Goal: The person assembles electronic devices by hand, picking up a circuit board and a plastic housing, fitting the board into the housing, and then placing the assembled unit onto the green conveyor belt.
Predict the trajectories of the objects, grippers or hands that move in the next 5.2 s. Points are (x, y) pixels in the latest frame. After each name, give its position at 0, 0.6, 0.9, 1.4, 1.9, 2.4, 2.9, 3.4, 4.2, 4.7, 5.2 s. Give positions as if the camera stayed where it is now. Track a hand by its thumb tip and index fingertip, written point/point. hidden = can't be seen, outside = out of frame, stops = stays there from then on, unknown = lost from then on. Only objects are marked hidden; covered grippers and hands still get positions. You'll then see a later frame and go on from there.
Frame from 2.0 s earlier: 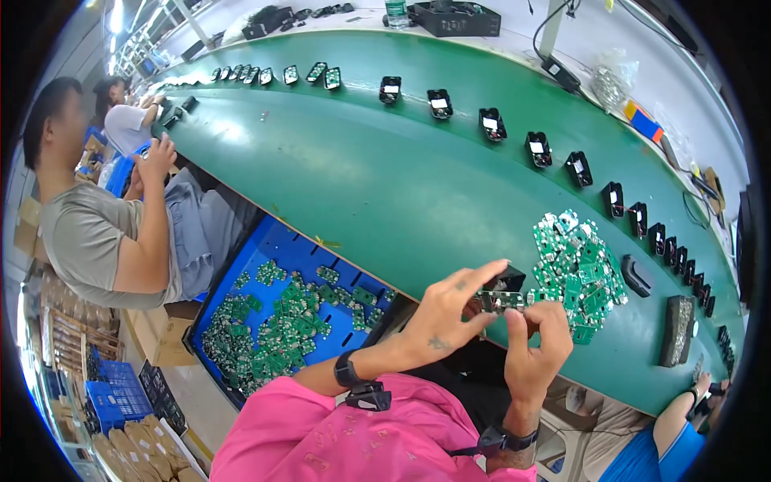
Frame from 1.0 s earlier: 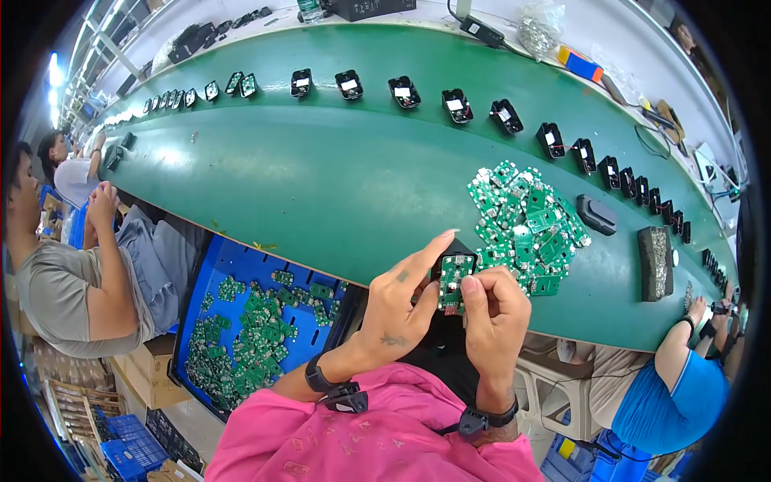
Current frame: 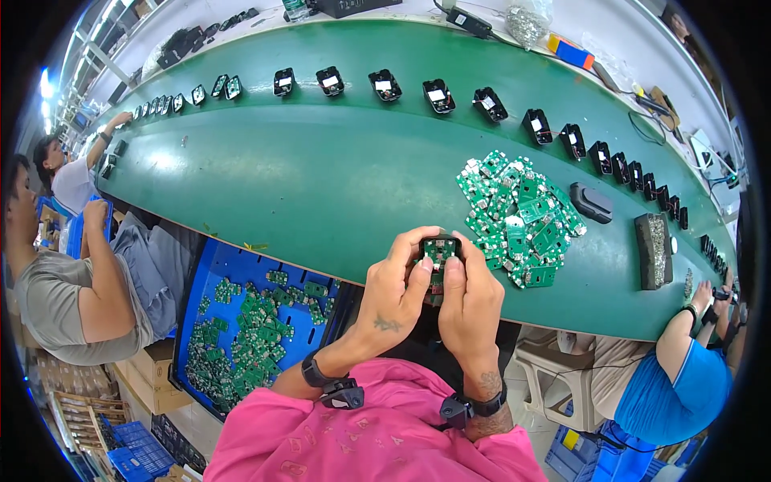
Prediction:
black plastic housing: (440, 259) (419, 224) (382, 178) (248, 96) (244, 94) stops
green circuit board: (438, 263) (418, 228) (376, 177) (248, 96) (244, 92) stops
black plastic housing: (284, 82) (284, 82) (284, 82) (284, 82) (274, 81) (372, 181) (413, 213) (413, 213) (415, 202) (427, 221) (437, 229)
green circuit board: hidden hidden (478, 256) (478, 256) (478, 256) (479, 262) (432, 250) (409, 234) (409, 221) (426, 244) (432, 250)
left hand: (426, 262)/(431, 231) (405, 223)/(413, 210) (361, 175)/(375, 184) (245, 94)/(244, 87) (263, 103)/(265, 67) (362, 213)/(369, 155) (394, 260)/(387, 214) (390, 254)/(383, 204) (409, 232)/(397, 184) (425, 258)/(413, 207) (431, 263)/(424, 211)
right hand: (450, 259)/(457, 234) (432, 216)/(423, 210) (401, 242)/(407, 227) (395, 265)/(400, 256) (386, 268)/(390, 257) (496, 274)/(492, 243) (452, 262)/(450, 243) (423, 237)/(427, 223) (421, 253)/(424, 241) (439, 256)/(440, 251) (439, 263)/(437, 249)

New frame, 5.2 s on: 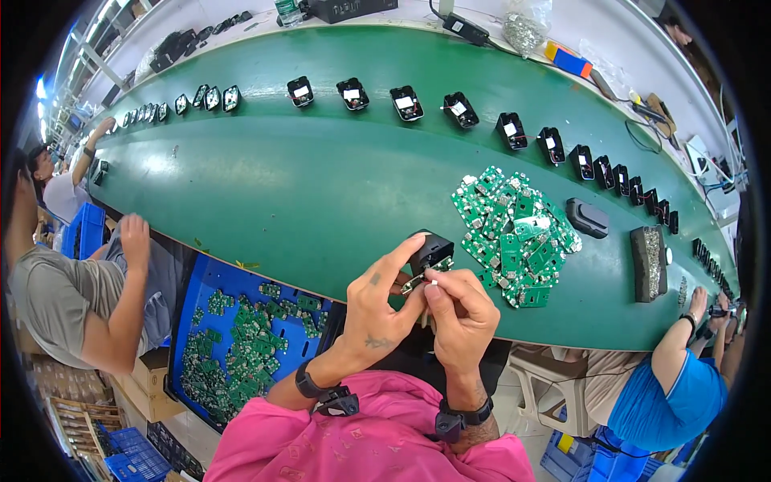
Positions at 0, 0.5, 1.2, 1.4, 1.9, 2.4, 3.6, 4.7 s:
black plastic housing: (431, 253) (429, 252) (434, 249) (436, 243) (440, 259) (429, 268) (433, 278) (445, 277)
green circuit board: (426, 275) (427, 276) (430, 268) (432, 265) (437, 276) (443, 274) (440, 292) (445, 286)
left hand: (425, 286)/(418, 235) (420, 287)/(416, 235) (420, 282)/(434, 243) (422, 274)/(427, 227) (441, 296)/(440, 232) (438, 289)/(440, 230) (420, 288)/(437, 245) (425, 293)/(439, 249)
right hand: (433, 286)/(431, 273) (442, 288)/(444, 285) (443, 288)/(441, 280) (449, 278)/(451, 272) (464, 271)/(469, 277) (471, 260)/(469, 277) (451, 284)/(449, 297) (456, 288)/(455, 294)

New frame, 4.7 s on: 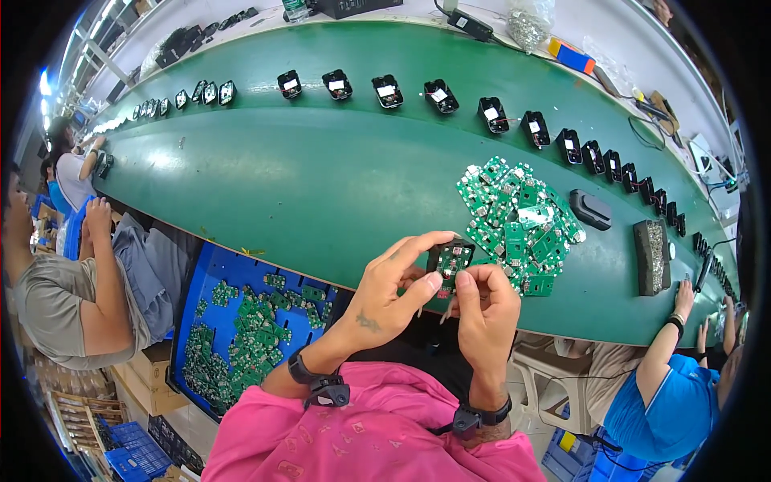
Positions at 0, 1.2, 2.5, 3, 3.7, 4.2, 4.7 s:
black plastic housing: (451, 260) (422, 225) (250, 85) stops
green circuit board: (451, 269) (419, 223) hidden (249, 85) stops
black plastic housing: (289, 84) (289, 84) (269, 89) (397, 243) (404, 235) stops
green circuit board: hidden hidden (476, 267) (465, 307) (397, 273) (404, 264) (408, 267)
left hand: (430, 277)/(444, 234) (411, 222)/(422, 217) (275, 101)/(263, 74) (399, 274)/(388, 211) (356, 271)/(366, 260) (342, 263)/(352, 256) (352, 267)/(358, 249)
right hand: (462, 273)/(460, 280) (449, 254)/(446, 234) (425, 290)/(432, 270) (457, 330)/(471, 296) (419, 273)/(423, 287) (426, 263)/(429, 277) (430, 264)/(433, 274)

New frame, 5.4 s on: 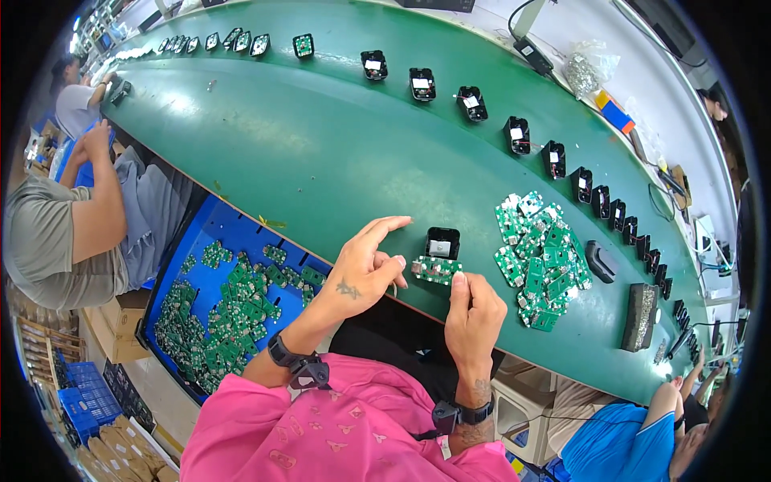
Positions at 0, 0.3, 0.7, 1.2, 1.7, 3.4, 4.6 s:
black plastic housing: (442, 246) (445, 248) (456, 258) (469, 268) (480, 264) (490, 272) (478, 297)
green circuit board: (436, 270) (438, 255) (445, 270) (457, 277) (471, 286) (490, 291) (473, 312)
left hand: (401, 260)/(408, 224) (425, 263)/(440, 227) (441, 277)/(453, 237) (449, 293)/(469, 245) (453, 292)/(478, 241) (465, 299)/(502, 255) (466, 324)/(482, 266)
right hand: (458, 276)/(456, 282) (460, 262)/(458, 269) (465, 272)/(468, 269) (461, 281)/(466, 279) (478, 298)/(481, 299) (489, 303)/(490, 303) (480, 322)/(478, 326)

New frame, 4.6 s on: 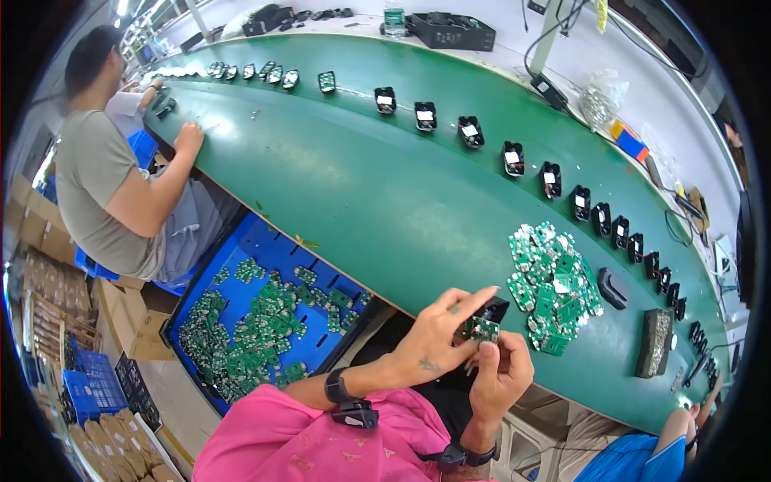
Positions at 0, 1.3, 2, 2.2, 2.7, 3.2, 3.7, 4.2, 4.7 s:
black plastic housing: (488, 315) (501, 318) (503, 326) (506, 330) (444, 231) (334, 93) (336, 86) stops
green circuit board: (483, 329) (495, 340) (501, 325) (504, 333) (438, 229) (334, 92) (336, 85) stops
black plastic housing: (384, 100) (384, 100) (384, 100) (384, 100) (384, 100) (384, 100) (383, 89) (463, 262) (468, 264)
green circuit board: hidden hidden hidden hidden hidden hidden (513, 293) (505, 293) (450, 334)
left hand: (477, 342)/(493, 288) (471, 333)/(503, 299) (486, 323)/(499, 296) (487, 330)/(500, 303) (430, 223)/(441, 224) (329, 90)/(331, 84) (362, 107)/(357, 78) (429, 290)/(455, 239) (421, 334)/(428, 338)
right hand: (489, 339)/(488, 344) (502, 330)/(500, 343) (506, 323)/(519, 298) (508, 332)/(523, 304) (469, 300)/(479, 284) (456, 314)/(466, 305) (447, 311)/(456, 302) (495, 310)/(514, 301) (445, 345)/(449, 343)

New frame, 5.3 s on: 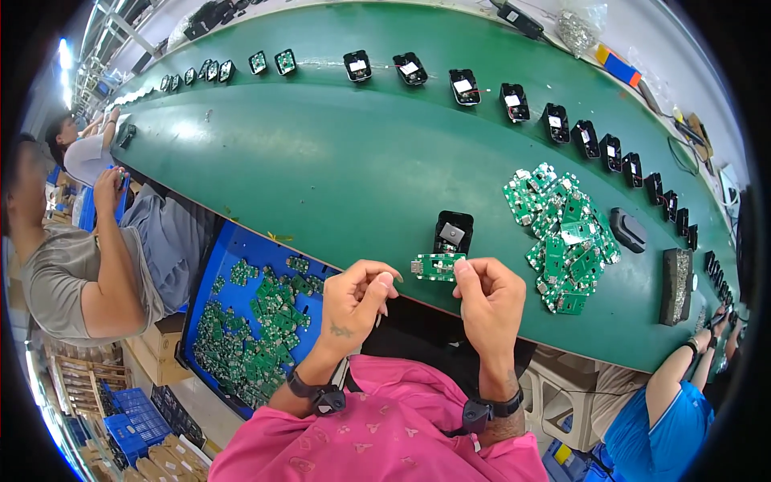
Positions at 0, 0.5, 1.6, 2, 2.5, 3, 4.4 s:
black plastic housing: (453, 235) (453, 235) (462, 241) (477, 254) (486, 253) (494, 262) (491, 259)
green circuit board: (437, 268) (452, 245) (463, 262) (473, 274) (479, 280) hidden (481, 285)
left hand: (386, 275)/(395, 275) (431, 248)/(433, 199) (451, 270)/(449, 216) (461, 282)/(466, 227) (465, 283)/(480, 233) (460, 285)/(498, 250) (462, 290)/(487, 242)
right hand: (460, 264)/(457, 276) (475, 245)/(473, 259) (476, 281)/(478, 272) (474, 289)/(476, 277) (488, 292)/(489, 289) (492, 297)/(491, 289) (489, 293)/(492, 299)

